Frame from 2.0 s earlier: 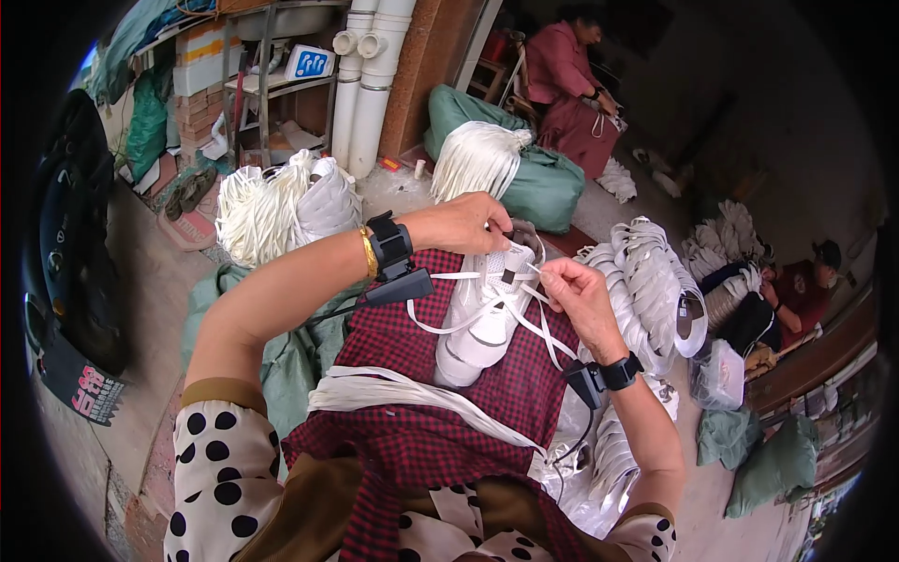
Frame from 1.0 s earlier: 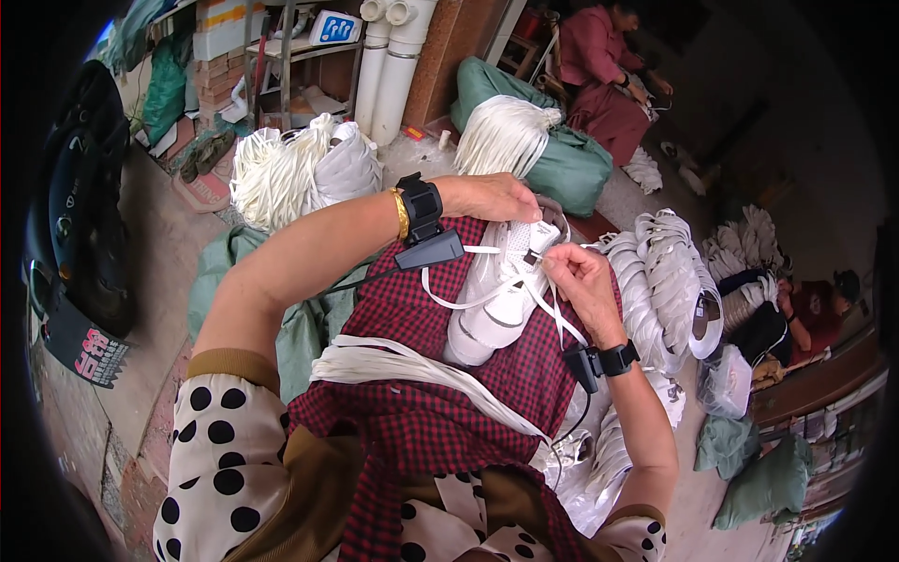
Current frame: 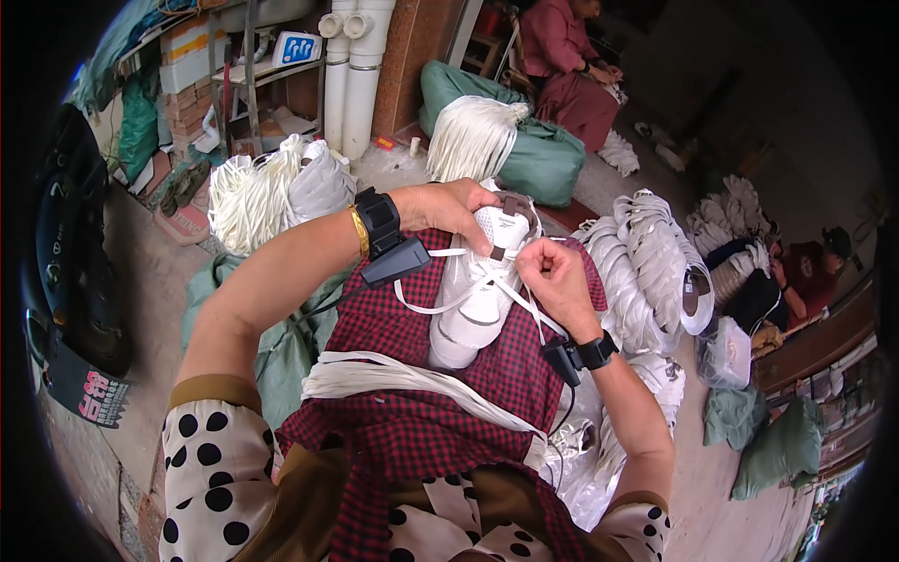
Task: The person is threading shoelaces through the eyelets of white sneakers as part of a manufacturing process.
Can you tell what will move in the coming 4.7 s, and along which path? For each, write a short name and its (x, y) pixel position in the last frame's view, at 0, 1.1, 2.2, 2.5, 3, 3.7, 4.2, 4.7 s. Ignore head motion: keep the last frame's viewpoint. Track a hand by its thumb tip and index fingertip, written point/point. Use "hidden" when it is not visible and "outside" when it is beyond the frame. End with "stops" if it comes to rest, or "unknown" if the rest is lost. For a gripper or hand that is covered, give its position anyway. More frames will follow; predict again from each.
white flat shoelace: (490, 277) (491, 274) (488, 272) (486, 272) (489, 270) (498, 255) (495, 259) (489, 254)
left hand: (485, 258)/(505, 234) (484, 255)/(504, 232) (478, 257)/(479, 250) (477, 254)/(473, 249) (393, 194)/(389, 194) (265, 154)/(261, 152) (447, 242)/(454, 225) (435, 207)/(423, 214)
right hand: (519, 264)/(519, 265) (509, 262)/(509, 266) (502, 266)/(514, 256) (503, 263)/(513, 251) (518, 258)/(518, 244) (660, 274)/(664, 271) (523, 284)/(526, 272) (515, 263)/(523, 245)

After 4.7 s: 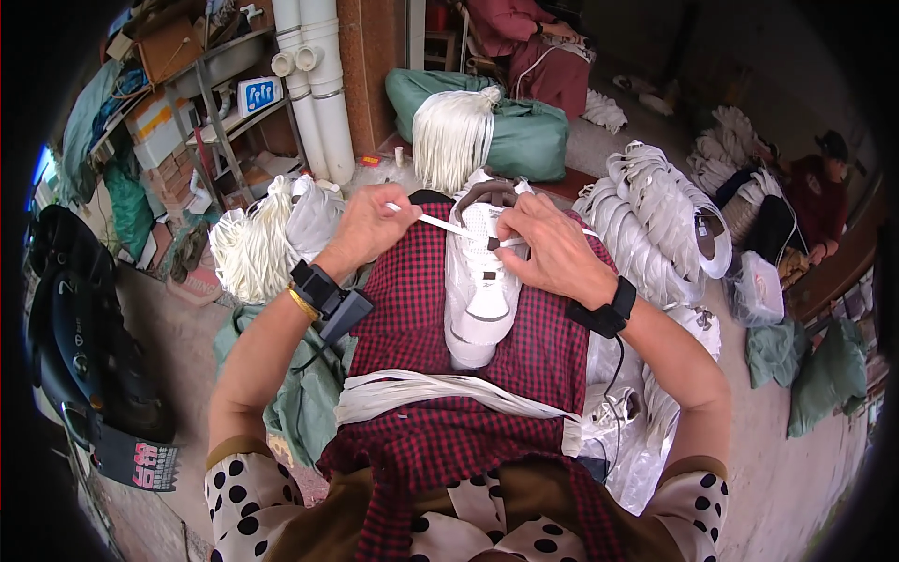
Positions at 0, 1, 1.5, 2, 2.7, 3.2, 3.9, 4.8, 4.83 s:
left hand: (423, 216)/(414, 225) (471, 246)/(468, 213) (470, 246)/(464, 216) (473, 245)/(468, 216) (466, 212)/(458, 213) (436, 224)/(426, 242) (438, 249)/(440, 229) (359, 228)/(358, 221) (354, 227)/(354, 220)
right hand: (513, 251)/(516, 232) (521, 238)/(525, 238) (522, 261)/(510, 244) (515, 248)/(508, 242) (515, 257)/(518, 253) (510, 254)/(512, 250) (575, 251)/(572, 245) (675, 249)/(674, 246) (677, 250)/(676, 246)

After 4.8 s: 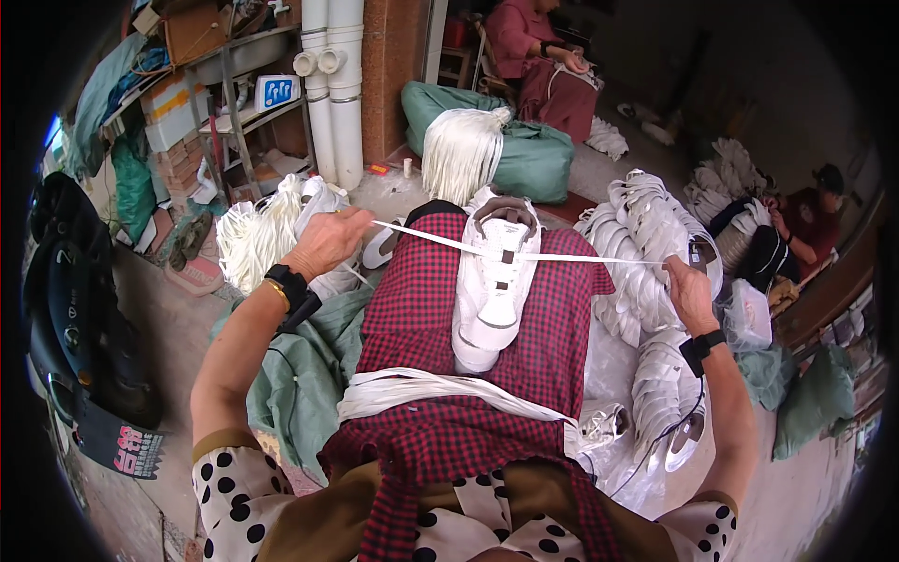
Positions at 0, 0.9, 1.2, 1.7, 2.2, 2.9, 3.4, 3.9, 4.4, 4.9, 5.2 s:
white flat shoelace: (506, 260) (506, 261) (502, 262) (504, 262) (503, 263) (501, 266) (498, 268) (482, 267) (476, 270) (478, 270) (499, 265)
left hand: (368, 229)/(368, 222) (318, 183)/(329, 171) (468, 228)/(477, 221) (470, 250)/(476, 242) (464, 249)/(469, 241) (466, 253)/(479, 236) (462, 260)/(473, 241) (465, 260)/(462, 247) (468, 263)/(464, 244) (468, 265)/(464, 245) (470, 240)/(477, 237)
right hand: (671, 271)/(670, 268) (595, 251)/(591, 244) (531, 254)/(527, 249) (525, 255)/(532, 247) (524, 259)/(523, 239) (538, 251)/(527, 231) (504, 245)/(497, 217) (496, 245)/(486, 225) (478, 249)/(481, 230) (483, 256)/(483, 250) (546, 209)/(547, 208)

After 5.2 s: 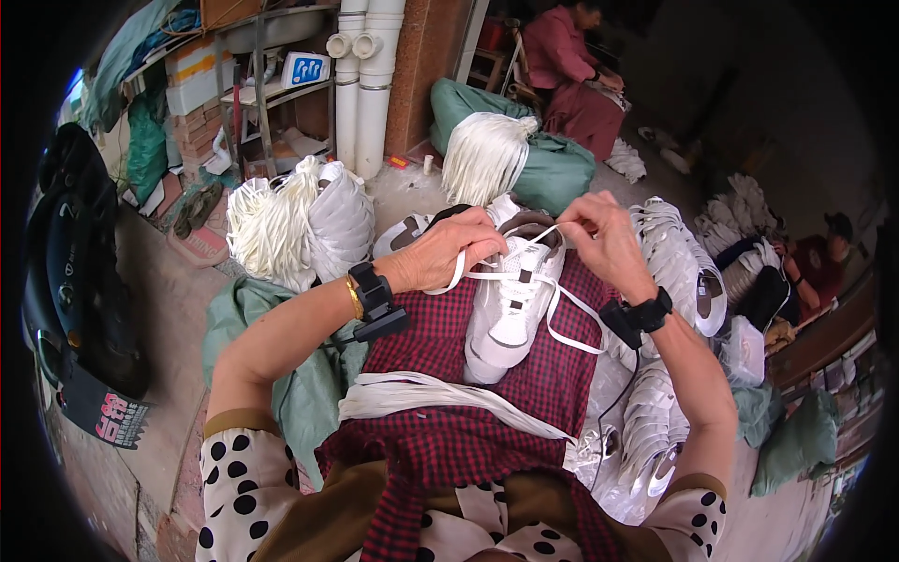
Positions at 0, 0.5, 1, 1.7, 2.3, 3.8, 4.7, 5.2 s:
white flat shoelace: (521, 278) (526, 266) (534, 280) (518, 280) (540, 280) (519, 269) stops
left hand: (496, 250)/(502, 247) (471, 252)/(481, 243) (523, 259)/(521, 254) (529, 261)/(535, 257) (533, 267)/(534, 262) (467, 256)/(482, 237) (455, 242)/(463, 227) (355, 202)/(359, 195)
right hand: (575, 229)/(575, 227) (667, 277)/(667, 270) (550, 272)/(544, 242) (547, 290)/(550, 257) (548, 293)/(550, 254) (558, 293)/(556, 283) (589, 279)/(589, 266) (665, 288)/(660, 278)

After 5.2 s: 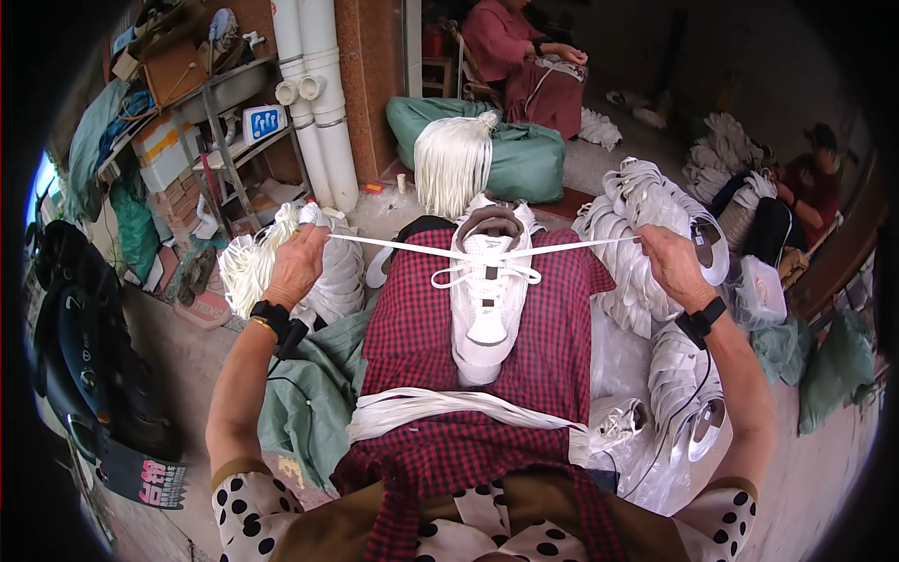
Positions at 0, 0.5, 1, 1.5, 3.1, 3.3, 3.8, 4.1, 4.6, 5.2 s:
white flat shoelace: (490, 263) (491, 266) (500, 273) (502, 274) (489, 265) (491, 262) (469, 273) stops
left hand: (325, 242)/(327, 235) (399, 213)/(410, 204) (493, 246)/(499, 244) (495, 250)/(501, 251) (423, 230)/(433, 222) (428, 235)/(434, 230) (451, 255)/(451, 252) stops
right hand: (648, 248)/(639, 240) (584, 240)/(580, 230) (522, 255)/(522, 253) (521, 259)/(522, 257) (542, 263)/(531, 245) (553, 246)/(537, 229) (482, 241)/(474, 231) (479, 247)/(470, 233) stops

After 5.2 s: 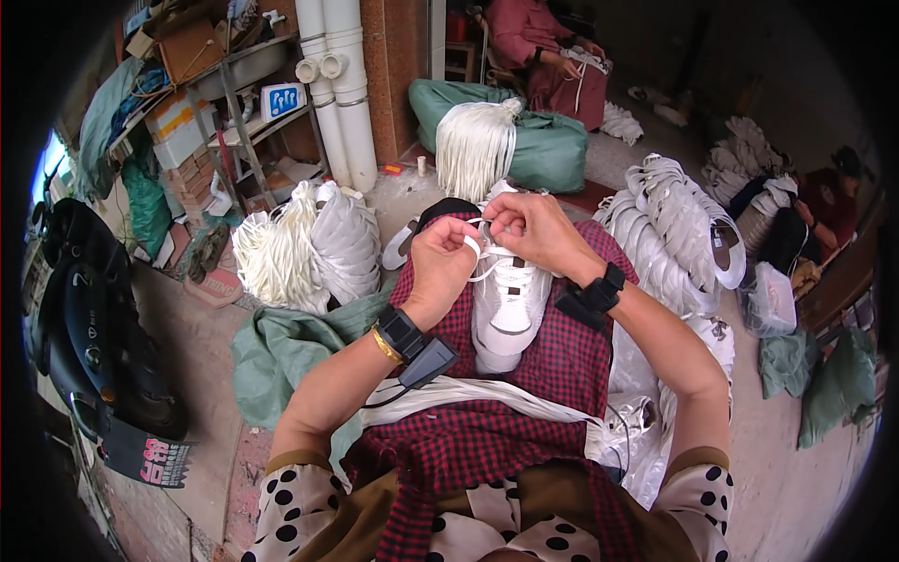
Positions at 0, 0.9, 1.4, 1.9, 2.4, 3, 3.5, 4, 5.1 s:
white sneaker upper: (510, 288) (509, 286) (510, 286) (509, 284) (511, 284) (540, 207) (527, 253) (622, 254) (519, 313)
white flat shoelace: (496, 259) (495, 258) (492, 252) (513, 247) (490, 257) (574, 203) (557, 229) (661, 218) hidden
white sneaker upper: hidden hidden hidden hidden hidden (503, 298) (493, 318) (480, 189) (480, 251)
left hand: (478, 243)/(480, 239) (477, 236)/(478, 232) (460, 221)/(461, 216) (457, 242)/(463, 226) (446, 249)/(454, 232) (449, 251)/(455, 246) (500, 227)/(500, 213) (418, 145)/(426, 136) (450, 174)/(462, 178)
right hand: (501, 236)/(493, 220) (499, 239)/(490, 221) (527, 227)/(522, 223) (553, 223)/(553, 208) (506, 253)/(514, 227) (566, 158)/(555, 172) (558, 188)/(566, 200) (660, 199)/(635, 198) (509, 255)/(512, 234)

